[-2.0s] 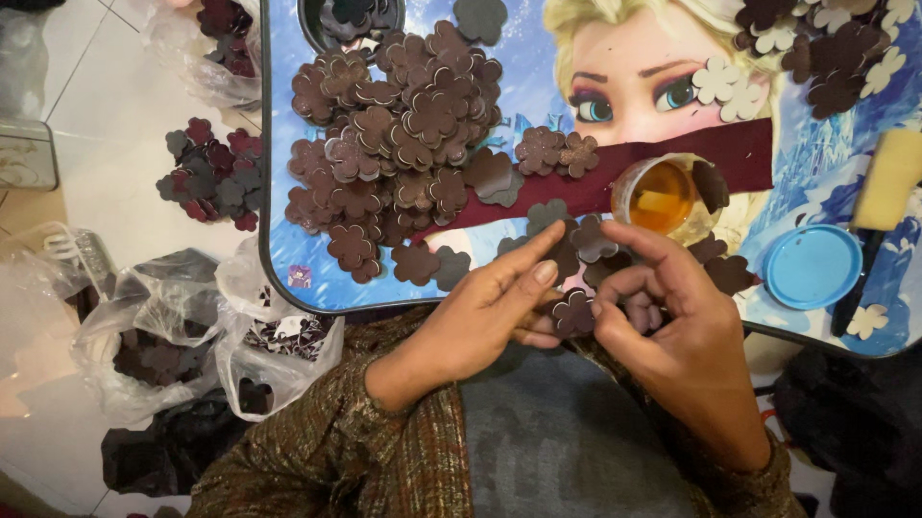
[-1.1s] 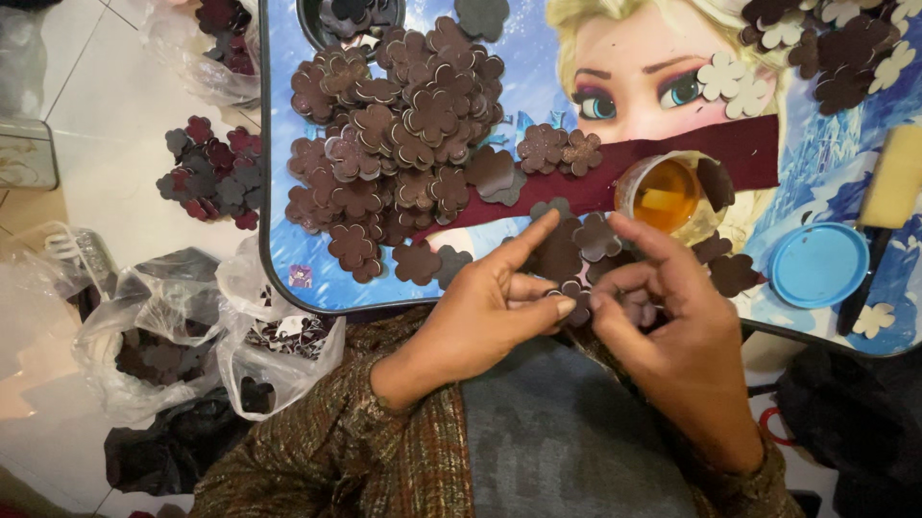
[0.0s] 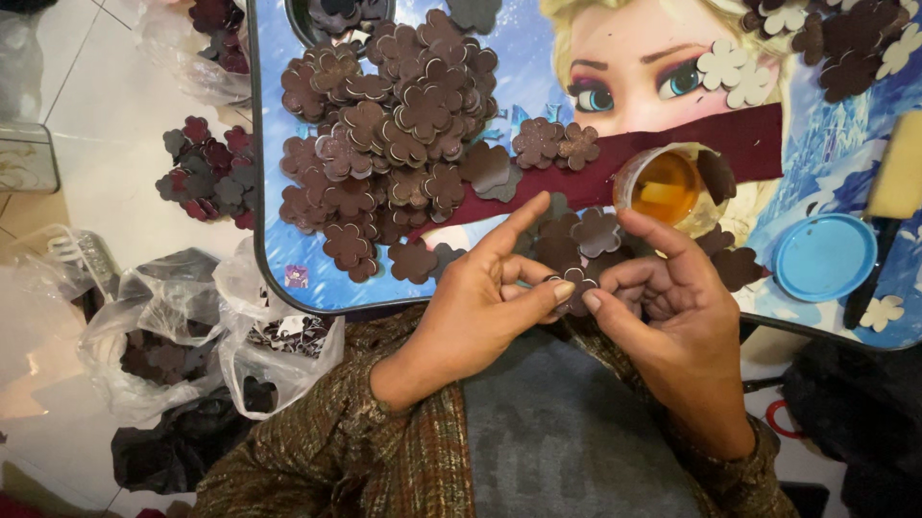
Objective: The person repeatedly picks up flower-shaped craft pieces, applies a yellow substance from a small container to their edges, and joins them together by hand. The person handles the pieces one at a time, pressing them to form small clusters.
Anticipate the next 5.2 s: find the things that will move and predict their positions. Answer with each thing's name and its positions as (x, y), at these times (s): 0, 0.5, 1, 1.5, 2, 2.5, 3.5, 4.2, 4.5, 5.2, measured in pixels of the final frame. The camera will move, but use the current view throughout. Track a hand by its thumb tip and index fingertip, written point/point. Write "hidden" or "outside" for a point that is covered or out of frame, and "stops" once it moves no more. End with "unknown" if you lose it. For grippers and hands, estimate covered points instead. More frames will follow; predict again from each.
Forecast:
brown layered flower piece: (573, 291) (578, 284) (576, 282) (575, 284) (562, 278) (412, 123) hidden hidden hidden hidden
brown flower piece with white back: hidden hidden hidden hidden hidden hidden hidden (528, 158) (559, 228) (581, 268)
left hand: (560, 291)/(541, 198) (538, 265)/(527, 195) (561, 293)/(527, 187) (559, 294)/(528, 189) (549, 285)/(514, 185) (413, 130)/(309, 13) (543, 174)/(541, 135) (521, 154)/(523, 132) (545, 209)/(544, 150) (568, 251)/(560, 168)
right hand: (592, 298)/(626, 215) (601, 289)/(635, 210) (628, 280)/(660, 210) (594, 288)/(627, 210) (634, 275)/(664, 208) (677, 267)/(725, 210) (613, 236)/(650, 197) (619, 266)/(657, 243) (627, 316)/(633, 287) (614, 298)/(584, 270)

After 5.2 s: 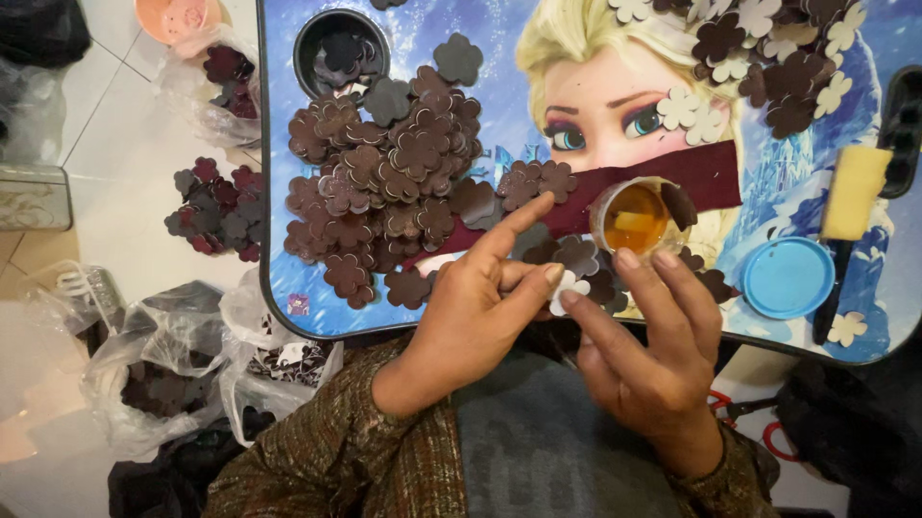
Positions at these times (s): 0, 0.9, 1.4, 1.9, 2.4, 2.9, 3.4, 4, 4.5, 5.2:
brown flower piece with white back: (568, 292) (568, 304) (606, 317) (615, 310) (589, 328) (566, 347) (564, 343) (557, 345) (567, 327) (574, 317)
plain dark brown flower piece: (540, 255) (540, 255) (540, 255) (545, 284) (558, 321) (558, 339) (556, 339) (551, 341) (561, 324) (569, 314)
left hand: (555, 276)/(545, 199) (556, 285)/(544, 209) (530, 271)/(520, 233) (539, 287)/(539, 272) (543, 304)/(556, 264) (543, 292)/(560, 257) (546, 293)/(562, 258) (556, 309)/(561, 258) (556, 325)/(551, 238) (558, 325)/(540, 230)
right hand: (600, 320)/(570, 293) (643, 333)/(653, 305) (633, 331)/(696, 292) (638, 327)/(699, 280) (620, 337)/(653, 259) (596, 350)/(603, 259) (591, 349)/(603, 257) (582, 351)/(600, 257) (608, 336)/(641, 250) (593, 330)/(627, 251)

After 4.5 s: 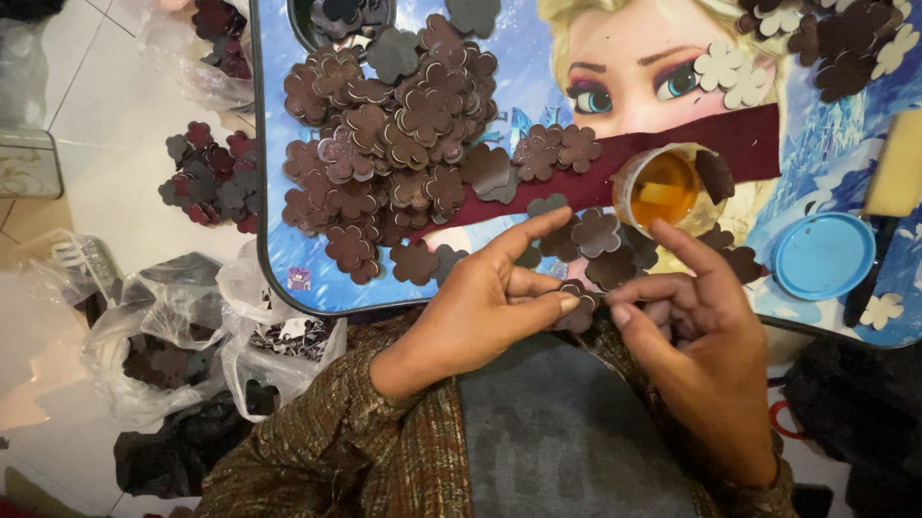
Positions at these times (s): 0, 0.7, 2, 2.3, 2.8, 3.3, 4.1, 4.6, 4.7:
brown flower piece with white back: (578, 305) (586, 294) (586, 292) (583, 288) (575, 264) (568, 250) (345, 66) hidden hidden
plain dark brown flower piece: (578, 304) (586, 293) (586, 290) (583, 286) (575, 263) (563, 253) (306, 66) hidden hidden
left hand: (567, 303)/(563, 212) (569, 303)/(552, 203) (559, 273)/(545, 197) (571, 297)/(550, 201) (564, 271)/(525, 173) (559, 263)/(524, 156) (384, 99)/outside (409, 258)/(402, 249) (410, 262)/(402, 252)
right hand: (620, 315)/(659, 226) (605, 308)/(643, 226) (610, 298)/(643, 221) (607, 295)/(641, 218) (590, 292)/(634, 203) (581, 273)/(638, 179) (771, 259)/outside (608, 256)/(659, 218) (599, 258)/(639, 215)

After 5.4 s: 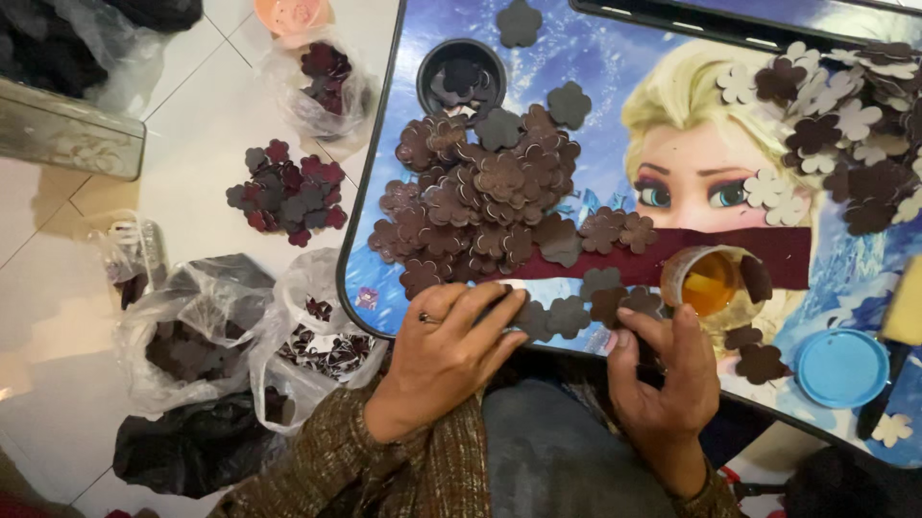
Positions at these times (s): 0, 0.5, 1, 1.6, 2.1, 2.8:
dark gray flower piece: (532, 321) (474, 301) (564, 327) (570, 352) (568, 322) hidden
left hand: (520, 336)/(519, 293) (492, 316)/(491, 290) (555, 366)/(549, 316) (549, 363)/(550, 346) (517, 291)/(557, 288) (535, 330)/(555, 309)
right hand: (628, 328)/(693, 303) (569, 334)/(594, 289) (700, 336)/(770, 310) (711, 328)/(749, 308) (722, 335)/(733, 304) (644, 311)/(686, 277)

